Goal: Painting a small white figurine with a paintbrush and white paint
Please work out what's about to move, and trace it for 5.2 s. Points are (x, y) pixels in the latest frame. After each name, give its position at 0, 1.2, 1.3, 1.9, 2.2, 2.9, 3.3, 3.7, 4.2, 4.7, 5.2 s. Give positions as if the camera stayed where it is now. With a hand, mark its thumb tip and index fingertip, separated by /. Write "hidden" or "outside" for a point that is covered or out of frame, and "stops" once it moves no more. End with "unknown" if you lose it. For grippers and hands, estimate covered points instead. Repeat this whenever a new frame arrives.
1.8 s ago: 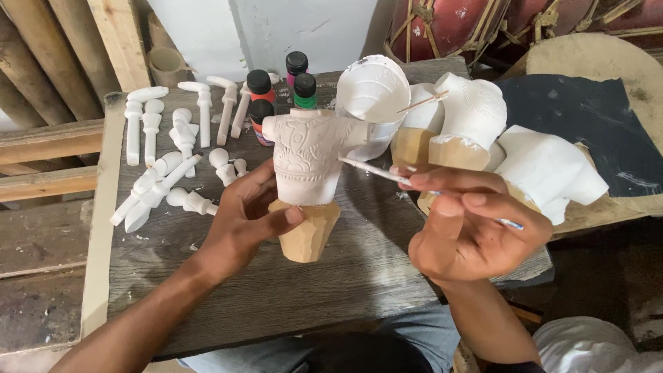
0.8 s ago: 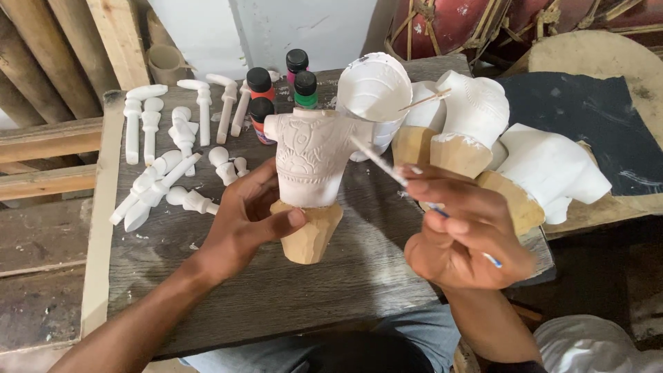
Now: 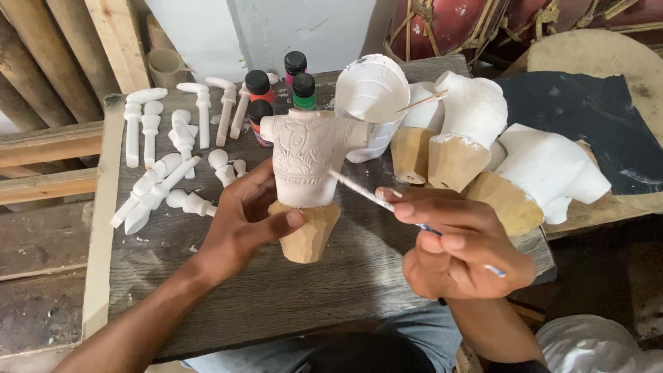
white carved torso figurine with wooden base: (307, 177) (310, 174) (313, 176) (313, 174) (315, 173) (312, 161) (309, 160) (309, 161) (307, 162) (304, 162) (294, 156)
thin blue paintbrush with white paint stains: (415, 221) (411, 223) (432, 201) (422, 229) (430, 212) (430, 217) (421, 223) (424, 228) (411, 147) (373, 120) (443, 114)
left hand: (302, 218)/(310, 157) (310, 217)/(313, 157) (311, 218)/(315, 159) (315, 221)/(314, 154) (319, 225)/(316, 158) (331, 222)/(296, 151) (331, 215)/(295, 159) (331, 217)/(294, 157) (329, 216)/(293, 169) (324, 222)/(284, 151) (316, 210)/(267, 140)
right hand: (422, 231)/(441, 233) (414, 254)/(435, 232) (445, 209)/(480, 212) (433, 246)/(469, 245) (438, 233)/(459, 226) (447, 233)/(475, 234) (434, 238)/(459, 235) (431, 239)/(474, 242) (415, 150)/(418, 154) (376, 126)/(368, 114) (487, 125)/(483, 116)

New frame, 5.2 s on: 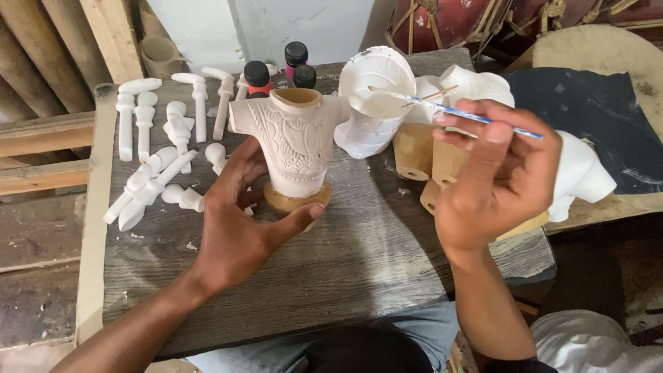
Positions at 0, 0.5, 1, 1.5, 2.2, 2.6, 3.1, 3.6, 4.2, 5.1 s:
white carved torso figurine with wooden base: (295, 152) (297, 152) (301, 156) (297, 153) (301, 153) (302, 155) (313, 161) stops
thin blue paintbrush with white paint stains: (454, 111) (411, 119) (385, 111) (448, 116) (455, 134) (474, 137) (449, 181) (448, 186) (451, 179) (450, 188)
left hand: (317, 209)/(267, 135) (320, 210)/(274, 135) (321, 216)/(272, 140) (320, 211)/(274, 138) (322, 211)/(277, 140) (323, 217)/(275, 140) (331, 227)/(300, 147) stops
right hand: (501, 123)/(495, 113) (410, 121)/(405, 109) (385, 116)/(373, 107) (472, 123)/(471, 115) (490, 134)/(497, 134) (524, 155)/(539, 154) (513, 197)/(529, 196) (507, 200)/(528, 200) (504, 195)/(522, 195) (501, 210)/(524, 208)

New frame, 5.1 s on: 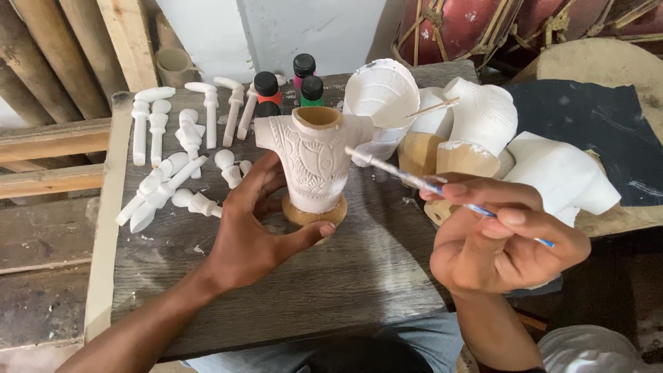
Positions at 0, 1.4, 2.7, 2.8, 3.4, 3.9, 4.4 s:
white carved torso figurine with wooden base: (316, 166) (311, 166) (311, 161) (310, 160) (309, 161) (305, 158) (302, 157)
thin blue paintbrush with white paint stains: (448, 196) (440, 202) (437, 224) (430, 232) (438, 216) (425, 206) (417, 209)
left hand: (332, 231)/(302, 155) (327, 228)/(292, 145) (333, 221)/(291, 171) (332, 220)/(292, 173) (331, 220)/(292, 167) (328, 219)/(285, 158) (324, 216)/(278, 146)
right hand: (497, 217)/(519, 216) (493, 225)/(514, 219) (462, 253)/(495, 251) (459, 266)/(483, 253) (488, 249)/(507, 252) (475, 221)/(490, 218) (465, 229)/(477, 221)

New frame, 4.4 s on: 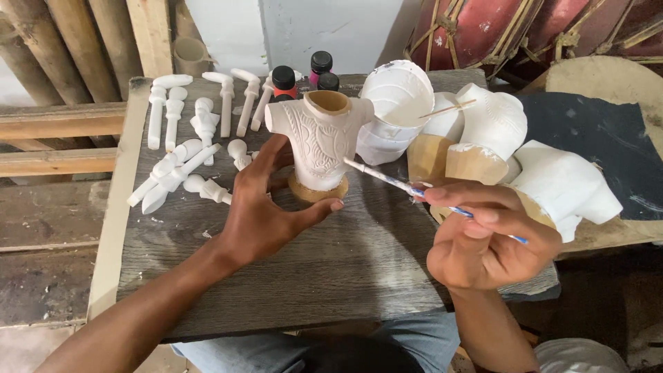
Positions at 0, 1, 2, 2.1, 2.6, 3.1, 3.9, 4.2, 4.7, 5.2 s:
white carved torso figurine with wooden base: (321, 147) (321, 145) (326, 150) (326, 150) (333, 154) (336, 156) (329, 158) (328, 156) (328, 152) (321, 145)
thin blue paintbrush with white paint stains: (434, 200) (437, 203) (441, 213) (444, 214) (461, 203) (459, 203) (439, 196) (432, 204) (432, 208) (402, 198)
left hand: (338, 206)/(298, 135) (339, 203)/(297, 142) (340, 209)/(300, 146) (341, 209)/(303, 145) (343, 216)/(312, 159) (345, 220)/(325, 150) (335, 213)/(333, 147) (336, 213)/(324, 136) (336, 210)/(321, 138) (328, 192)/(318, 135)
right hand: (480, 220)/(492, 213) (481, 217)/(489, 216) (479, 225)/(489, 226) (480, 223)/(504, 225) (505, 224)/(526, 228) (499, 234)/(520, 232) (463, 228)/(467, 231) (476, 224)/(485, 216) (453, 223)/(472, 221) (393, 197)/(402, 199)

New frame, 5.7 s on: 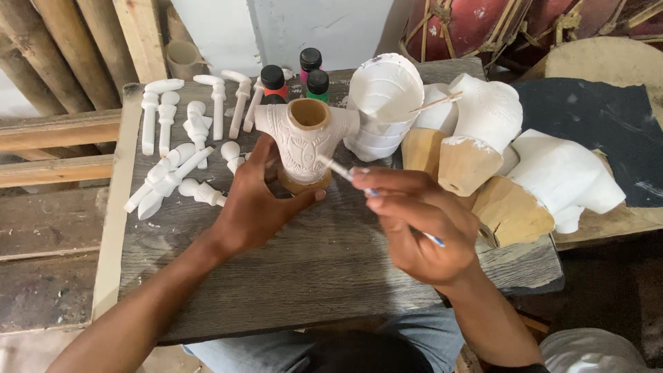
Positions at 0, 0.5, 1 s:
thin blue paintbrush with white paint stains: (380, 200) (378, 196) (368, 220)
right hand: (375, 202)/(375, 198) (375, 199)/(368, 205) (361, 222)/(357, 230)

